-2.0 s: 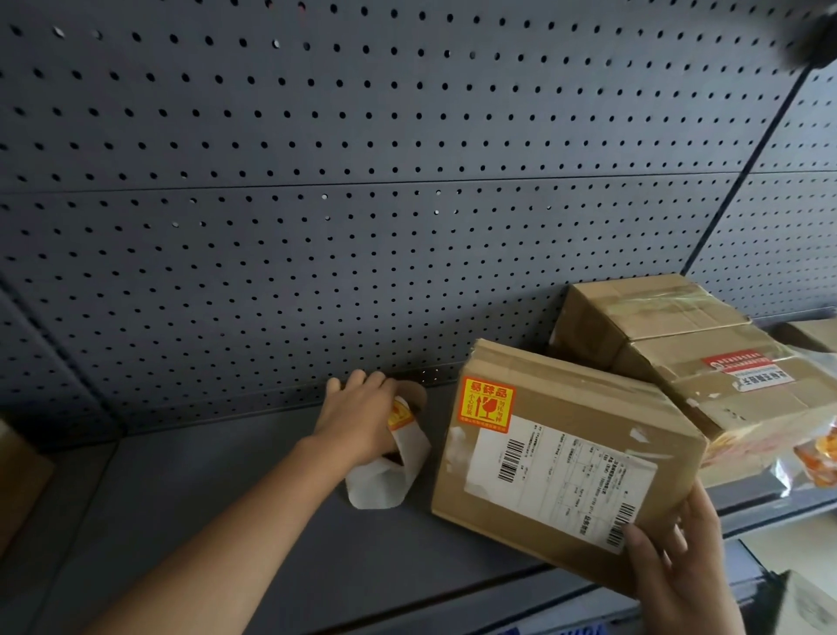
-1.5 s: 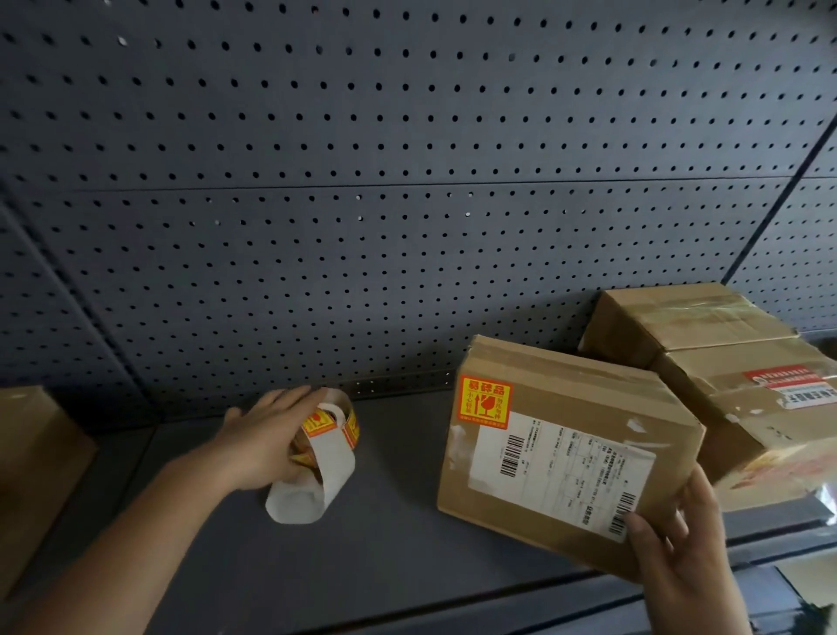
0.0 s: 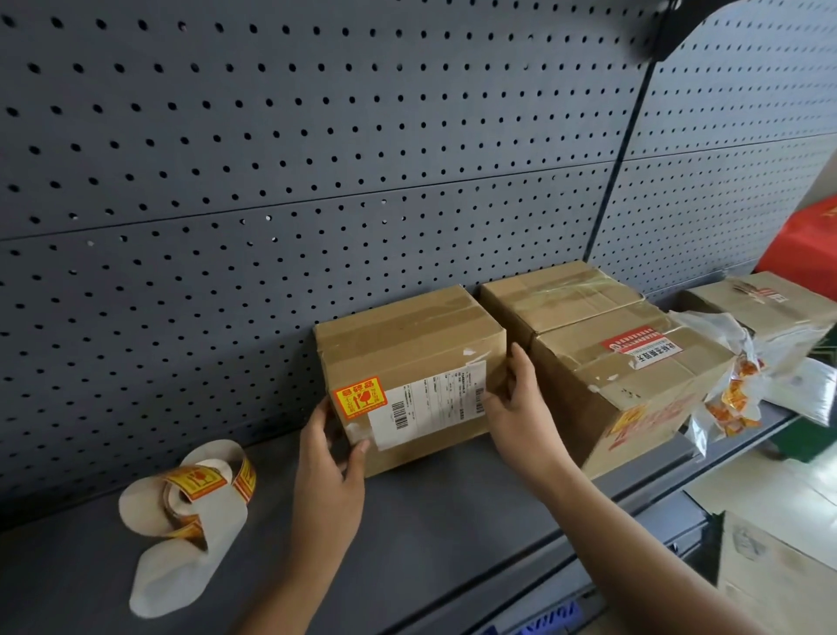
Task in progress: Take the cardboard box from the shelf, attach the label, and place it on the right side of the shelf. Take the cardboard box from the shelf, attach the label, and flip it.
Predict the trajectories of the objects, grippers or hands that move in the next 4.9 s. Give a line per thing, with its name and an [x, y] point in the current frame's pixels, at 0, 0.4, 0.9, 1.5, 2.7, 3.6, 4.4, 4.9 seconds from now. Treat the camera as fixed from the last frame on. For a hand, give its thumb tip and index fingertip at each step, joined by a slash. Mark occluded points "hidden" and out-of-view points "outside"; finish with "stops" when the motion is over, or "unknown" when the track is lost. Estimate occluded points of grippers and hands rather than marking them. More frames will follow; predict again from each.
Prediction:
cardboard box with shipping label: [412, 380] [425, 379] [431, 371] [448, 363] stops
roll of fragile stickers: [196, 500] [196, 500] [196, 500] [196, 500] [196, 500] [196, 500] [196, 500] [244, 481]
cardboard box printed MAKEUP: outside outside outside outside outside [66, 582] [95, 580] outside
left hand: [365, 445]/[333, 400] [376, 441]/[345, 396] [393, 433]/[363, 391] [324, 448]/[304, 412] outside outside outside outside
right hand: [485, 392]/[517, 340] [494, 404]/[516, 341] [485, 404]/[493, 350] [418, 397]/[399, 362] outside outside/[16, 549] [189, 513]/[184, 496] [261, 482]/[264, 460]

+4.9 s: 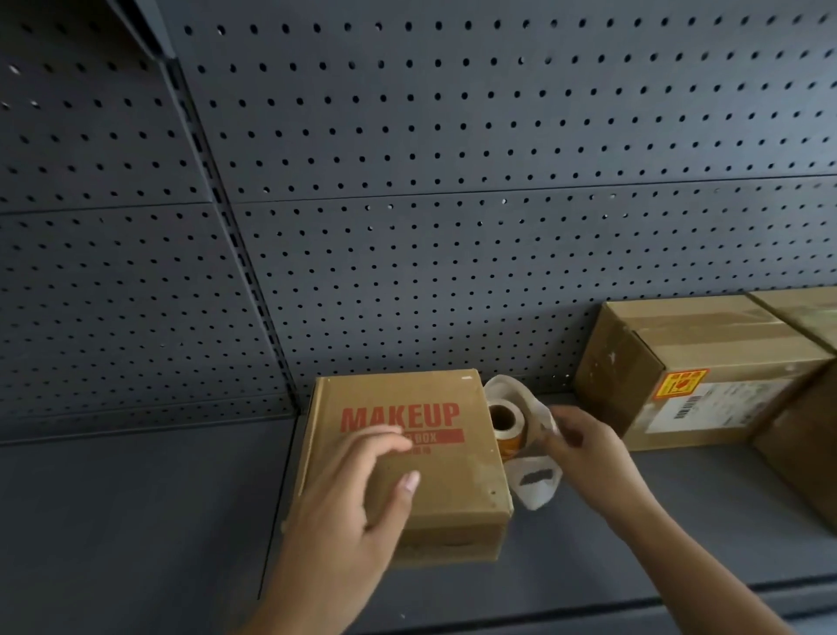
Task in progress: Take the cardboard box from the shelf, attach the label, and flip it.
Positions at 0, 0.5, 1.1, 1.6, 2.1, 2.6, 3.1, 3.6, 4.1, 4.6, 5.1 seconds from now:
yellow and red fragile sticker: hidden [539, 401] [545, 411] [520, 415] [600, 380] [519, 407] [417, 434] [342, 400] [335, 394] stops
left hand: [421, 471]/[420, 442] [538, 417]/[544, 431] [523, 422]/[527, 415] [528, 428]/[540, 426] [527, 430]/[532, 429] [498, 400]/[524, 415] [405, 428]/[413, 424] [333, 386]/[337, 388] [329, 381]/[318, 369] [334, 379]/[321, 368] [324, 375]/[331, 379]
right hand: [536, 430]/[533, 412] [538, 438]/[550, 409] [571, 436]/[559, 415] [535, 436]/[531, 431] [622, 360]/[618, 368] [548, 414]/[541, 413] [453, 428]/[441, 425] [362, 388]/[357, 391] [353, 380]/[346, 379] [352, 381]/[348, 376] [349, 376]/[362, 374]

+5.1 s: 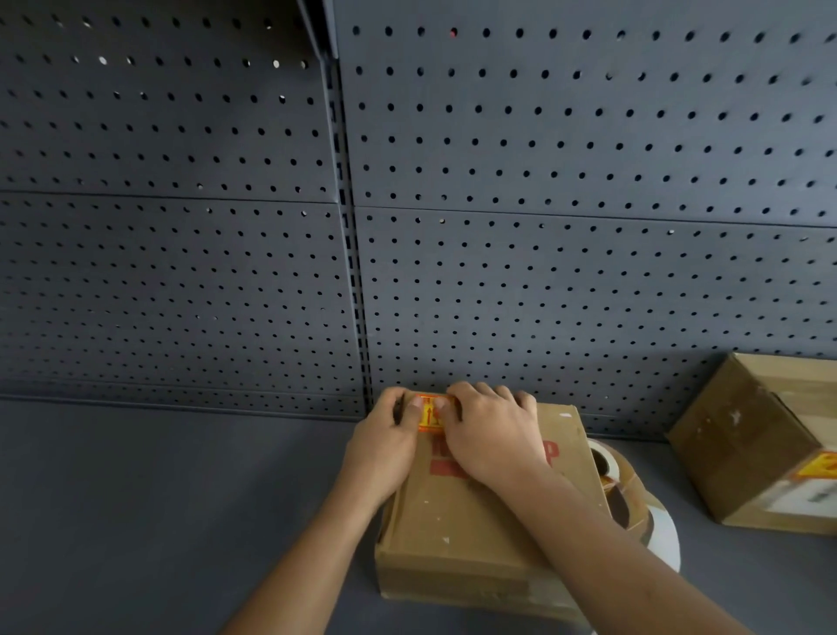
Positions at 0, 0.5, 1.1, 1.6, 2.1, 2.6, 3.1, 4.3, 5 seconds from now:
cardboard box printed MAKEUP: [487, 511] [495, 505] [496, 473] [484, 485] [481, 492] [473, 498] [484, 491] [461, 471] [468, 518]
yellow and red fragile sticker: [429, 412] [434, 413] [421, 385] [403, 439] [401, 498] [382, 469] hidden hidden hidden
left hand: [417, 390]/[420, 395] [397, 388]/[399, 392] [403, 475]/[399, 427] [392, 524]/[362, 449] [388, 552]/[359, 522] [439, 590]/[409, 517] [450, 579]/[417, 484] [390, 517]/[376, 457] [373, 458]/[390, 466]
right hand: [442, 395]/[450, 393] [534, 391]/[542, 358] [576, 493]/[590, 436] [579, 563]/[591, 508] [626, 556]/[615, 507] [635, 467]/[588, 456] [605, 553]/[564, 560] [581, 534]/[568, 504] [565, 488]/[556, 450]

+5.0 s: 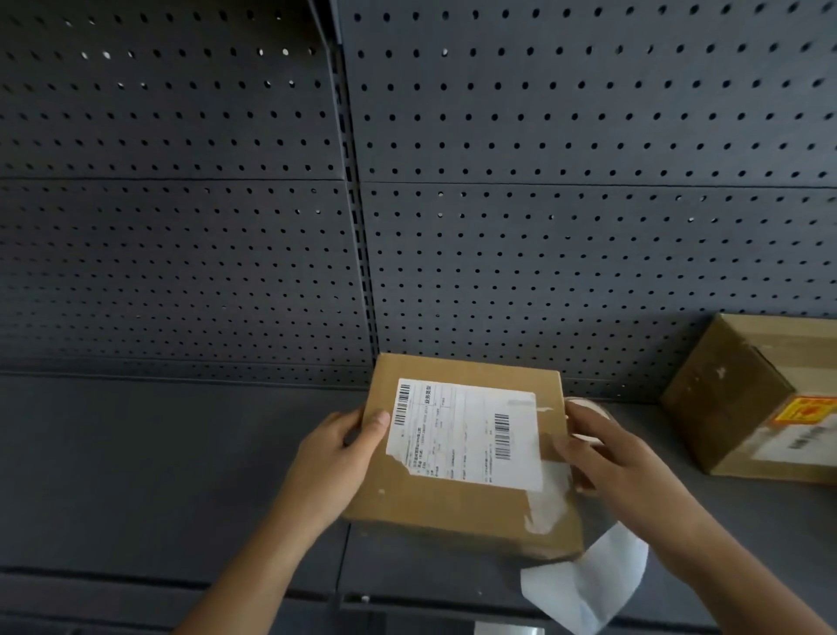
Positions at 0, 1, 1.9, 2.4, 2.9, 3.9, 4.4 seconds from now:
roll of fragile stickers: [586, 412] [593, 430] [612, 423] [607, 424] [598, 424] stops
yellow and red fragile sticker: hidden [616, 460] [656, 455] [657, 458] [774, 415] [462, 404] [405, 379]
left hand: [382, 408]/[398, 417] [554, 463]/[560, 459] [651, 467]/[661, 470] [648, 470]/[673, 468] [637, 471]/[646, 441] [449, 392]/[460, 396] [401, 368]/[391, 351]
right hand: [556, 431]/[548, 400] [633, 488]/[634, 455] [667, 472]/[654, 452] [676, 471]/[652, 460] [816, 408]/[809, 409] [484, 403]/[474, 400] [418, 370]/[412, 374]

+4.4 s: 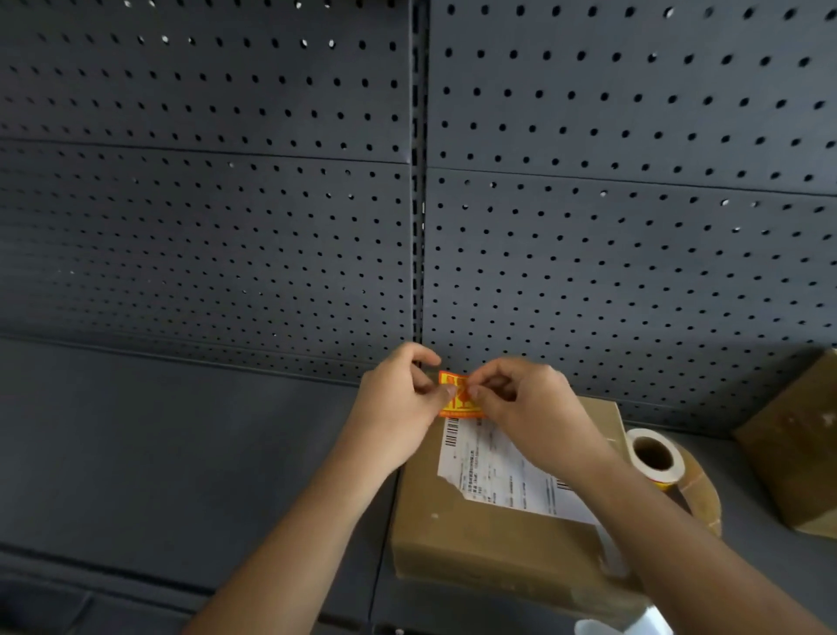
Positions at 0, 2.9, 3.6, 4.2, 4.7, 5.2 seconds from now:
cardboard box printed MAKEUP: [510, 504] [693, 541] outside outside outside outside
yellow and red fragile sticker: [459, 395] [595, 387] outside outside outside outside
left hand: [454, 383]/[444, 362] [613, 522]/[553, 374] outside outside outside outside
right hand: [474, 387]/[468, 391] outside outside outside outside outside

